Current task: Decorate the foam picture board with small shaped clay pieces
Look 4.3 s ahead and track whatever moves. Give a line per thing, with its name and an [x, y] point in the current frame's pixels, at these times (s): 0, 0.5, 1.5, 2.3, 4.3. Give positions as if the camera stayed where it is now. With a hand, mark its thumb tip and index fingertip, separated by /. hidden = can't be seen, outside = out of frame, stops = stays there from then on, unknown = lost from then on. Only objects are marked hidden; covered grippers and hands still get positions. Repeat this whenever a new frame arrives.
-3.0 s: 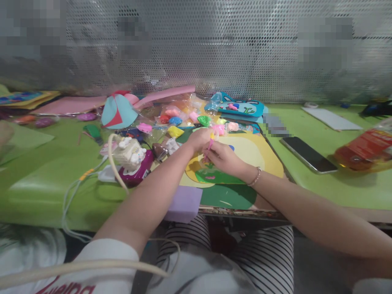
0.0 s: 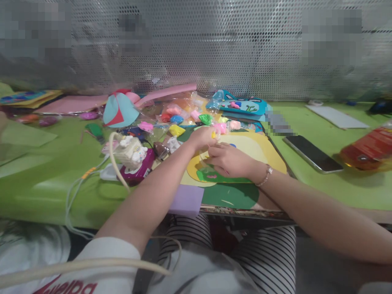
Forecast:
right hand: [211, 165]/[205, 167] [212, 164]/[206, 166] [210, 145]/[211, 152] [210, 149]/[213, 156] [215, 146]/[212, 152]

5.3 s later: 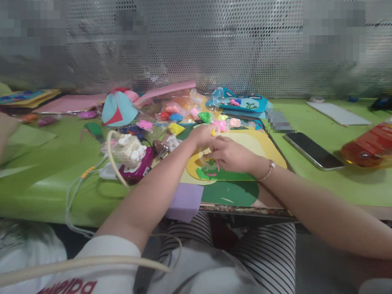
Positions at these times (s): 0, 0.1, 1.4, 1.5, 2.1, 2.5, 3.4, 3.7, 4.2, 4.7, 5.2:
pink clay sculpting tool: [218, 164] [217, 166] [218, 164] [219, 164] [218, 142] [216, 144] [217, 144] [214, 165] [213, 166] [213, 166] [233, 138]
right hand: [215, 158]/[204, 160] [215, 160]/[204, 162] [217, 157]/[205, 163] [218, 159]/[206, 164] [211, 146]/[210, 157] [209, 146]/[211, 153] [211, 147]/[209, 154] [217, 162]/[214, 165] [215, 164]/[211, 164] [214, 164]/[209, 165] [223, 138]/[210, 145]

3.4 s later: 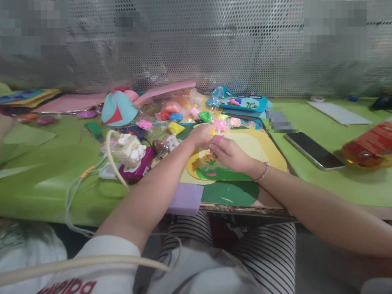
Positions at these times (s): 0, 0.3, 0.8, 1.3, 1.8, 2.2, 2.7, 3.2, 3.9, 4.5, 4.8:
pink clay sculpting tool: [217, 144] [214, 164] [213, 166] [213, 166] [233, 137] [218, 142] [216, 142] [215, 142] [216, 166] [216, 166] [235, 138]
right hand: [211, 147]/[209, 154] [217, 161]/[214, 165] [215, 163]/[211, 164] [214, 164]/[209, 165] [223, 137]/[210, 144] [209, 144]/[211, 154] [207, 146]/[209, 155] [207, 146]/[210, 155] [215, 165]/[209, 165] [214, 164]/[208, 163] [226, 137]/[213, 142]

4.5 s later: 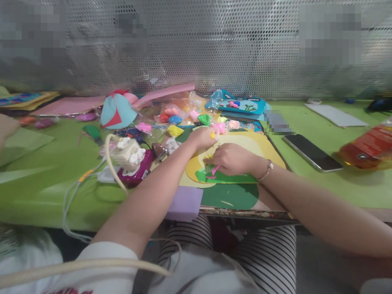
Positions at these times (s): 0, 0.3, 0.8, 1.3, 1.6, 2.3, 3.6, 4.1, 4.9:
pink clay sculpting tool: [216, 169] [234, 141] [225, 143] [218, 145] [217, 146] [221, 166] [219, 165] [220, 165] [218, 170]
right hand: [214, 167]/[207, 165] [226, 140]/[212, 145] [212, 146]/[213, 151] [209, 149]/[209, 151] [211, 149]/[206, 151] [213, 160]/[203, 160] [214, 160]/[206, 161] [214, 161]/[206, 160] [211, 161]/[205, 160]

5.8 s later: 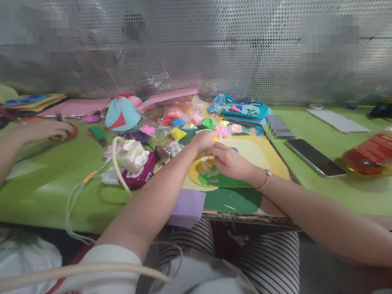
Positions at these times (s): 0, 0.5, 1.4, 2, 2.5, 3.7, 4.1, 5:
pink clay sculpting tool: [225, 162] [226, 155] [225, 159] [225, 159] [226, 156] [226, 157] [226, 158] [230, 155]
right hand: [217, 160]/[208, 160] [215, 156]/[215, 152] stops

